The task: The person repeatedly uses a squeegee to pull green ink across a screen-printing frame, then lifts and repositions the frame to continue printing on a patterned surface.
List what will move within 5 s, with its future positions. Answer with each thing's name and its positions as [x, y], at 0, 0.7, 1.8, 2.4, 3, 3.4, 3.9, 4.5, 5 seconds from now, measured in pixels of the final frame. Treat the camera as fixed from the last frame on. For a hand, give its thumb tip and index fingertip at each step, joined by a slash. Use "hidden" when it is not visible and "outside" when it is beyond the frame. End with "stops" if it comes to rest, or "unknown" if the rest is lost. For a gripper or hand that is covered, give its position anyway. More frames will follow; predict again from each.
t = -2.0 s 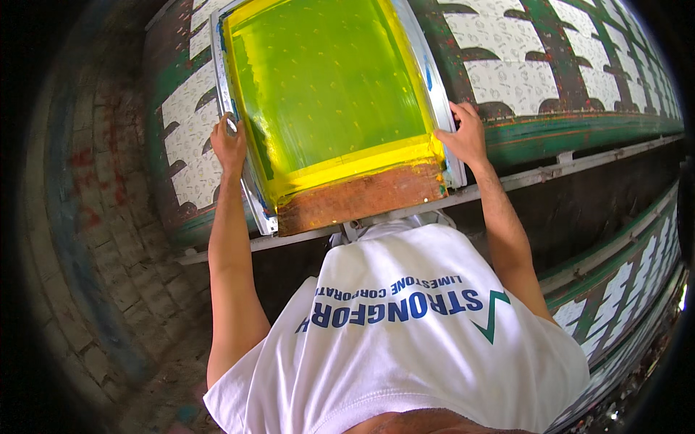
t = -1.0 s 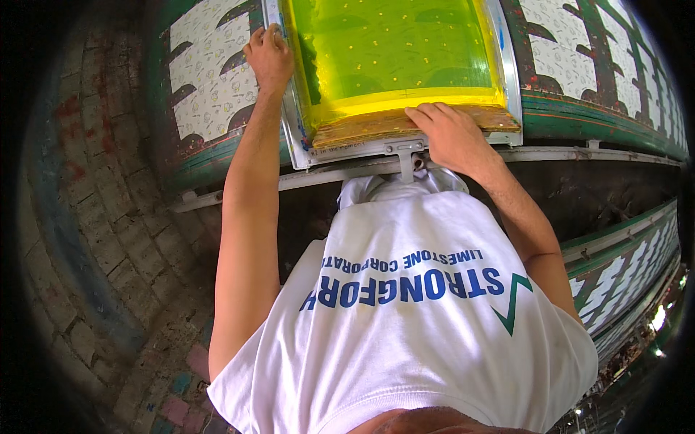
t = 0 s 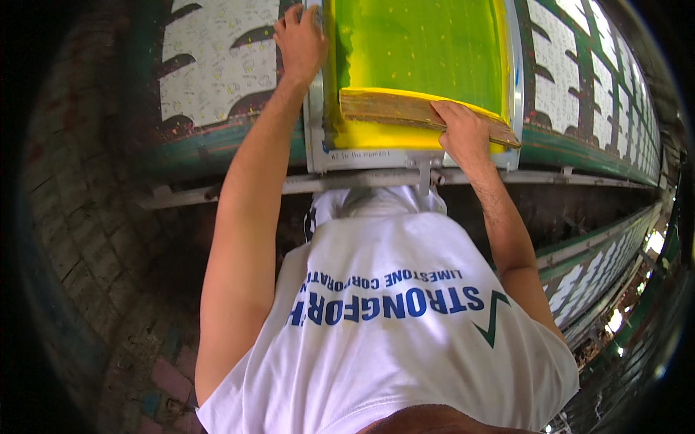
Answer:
aluminium screen-printing frame with yellow-green mesh: [419, 49] [415, 32] [416, 40] [419, 44] [402, 38] [422, 30] [431, 25] [532, 56] [555, 71]
wooden squeegee: [430, 115] outside [430, 102] [432, 137] [435, 158] [415, 157] [422, 158] [520, 154] [545, 164]
left hand: [313, 26]/[317, 5] [294, 45]/[309, 16] [301, 31]/[313, 9] [319, 25]/[313, 6] [303, 27]/[295, 12] [300, 29]/[294, 12] [298, 32]/[293, 16] [448, 18]/outside [507, 52]/[505, 31]
right hand: [449, 126]/[436, 103] outside [447, 106]/[430, 92] [449, 143]/[434, 128] [465, 163]/[464, 130] [496, 116]/[510, 100] [508, 119]/[520, 102] [565, 127]/[572, 115] [577, 139]/[582, 127]

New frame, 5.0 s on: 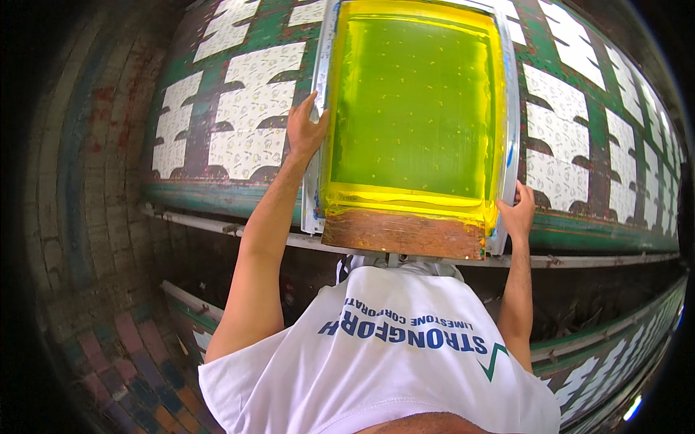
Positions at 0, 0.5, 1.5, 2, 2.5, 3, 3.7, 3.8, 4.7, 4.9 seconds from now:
aluminium screen-printing frame with yellow-green mesh: [415, 109] [414, 118] [414, 123] [412, 117] [410, 120] [412, 131] [416, 128] [416, 127] [414, 125] [420, 124]
wooden squeegee: [404, 234] [404, 234] [405, 220] [416, 96] [415, 31] [453, 43] [410, 216] [410, 216] [411, 236] [411, 237]
left hand: [327, 112]/[315, 93] [330, 117]/[322, 100] [331, 110]/[331, 100] [322, 116]/[327, 103] [316, 127]/[325, 108] [315, 126]/[325, 107] [324, 117]/[330, 101] [327, 116]/[331, 100] [323, 112]/[320, 99] [320, 114]/[318, 100]
right hand: [502, 199]/[515, 181] [498, 200]/[513, 180] [418, 230]/[409, 207] [421, 104]/[412, 92] [414, 28]/[410, 26] [432, 33]/[437, 30] [421, 214]/[412, 203] [420, 218]/[410, 205] [421, 254]/[417, 228] [479, 211]/[488, 193]

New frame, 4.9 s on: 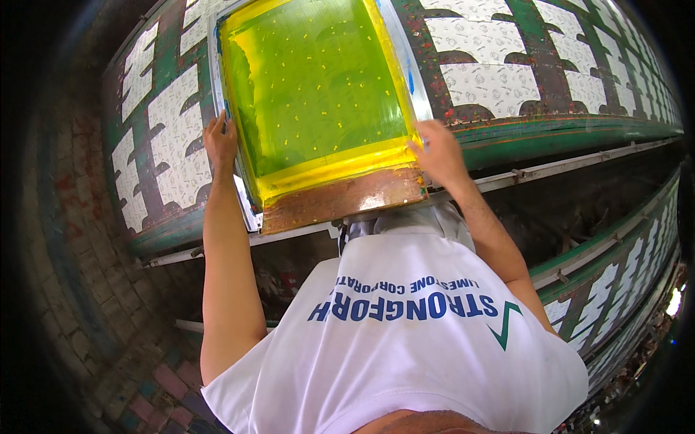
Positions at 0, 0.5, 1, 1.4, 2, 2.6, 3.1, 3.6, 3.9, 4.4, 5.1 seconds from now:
aluminium screen-printing frame with yellow-green mesh: [314, 89] [317, 82] [349, 62] [459, 51] [478, 62] [468, 69] [476, 71] [480, 68] [475, 59] [464, 55] [469, 67]
wooden squeegee: [343, 200] [345, 199] [376, 188] [493, 160] [514, 162] [509, 161] [508, 131] [511, 145] [486, 65] outside [465, 15]
left hand: [230, 120]/[224, 109] [230, 123]/[224, 112] [240, 102]/[231, 89] [351, 63]/[333, 41] [382, 64]/[368, 45] [389, 63]/[381, 52] [394, 60]/[385, 50] [393, 60]/[389, 50] [387, 71]/[390, 52] [380, 80]/[387, 58] [382, 76]/[386, 57]
right hand: [406, 149]/[411, 127] [420, 131]/[430, 114] [456, 116]/[465, 94] [538, 111]/[544, 94] [548, 114]/[554, 98] [531, 168]/[523, 153] [524, 135]/[512, 123] [527, 148]/[514, 133] [497, 75]/[489, 66] outside [468, 17]/[463, 12]

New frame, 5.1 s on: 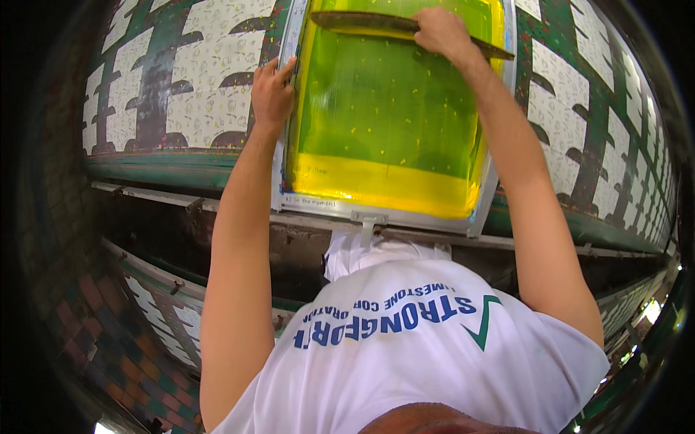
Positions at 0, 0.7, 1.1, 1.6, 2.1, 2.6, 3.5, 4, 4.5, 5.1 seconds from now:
aluminium screen-printing frame with yellow-green mesh: [393, 87] [399, 84] [399, 85] [388, 78] [408, 75] [488, 88] [550, 133] [545, 143] [536, 131] [540, 127]
wooden squeegee: [413, 27] [391, 173] [384, 202] [384, 209] [388, 209] [467, 219] [533, 231] [532, 230] [528, 214] [556, 103]
left hand: [283, 77]/[294, 57] [305, 61]/[298, 45] [299, 63]/[293, 45] [289, 65]/[283, 49] [285, 66]/[281, 51] [356, 50]/[353, 33] [477, 92]/[479, 77] [472, 92]/[472, 77] [483, 96]/[486, 82] [476, 98]/[482, 85]
right hand: [422, 30]/[421, 24] [407, 184]/[397, 167] [394, 211]/[390, 195] [441, 198]/[455, 172] [476, 174]/[493, 160] [534, 183]/[549, 170] [568, 198]/[578, 187] [566, 207]/[578, 194] [537, 227]/[537, 212] [549, 107]/[545, 94]

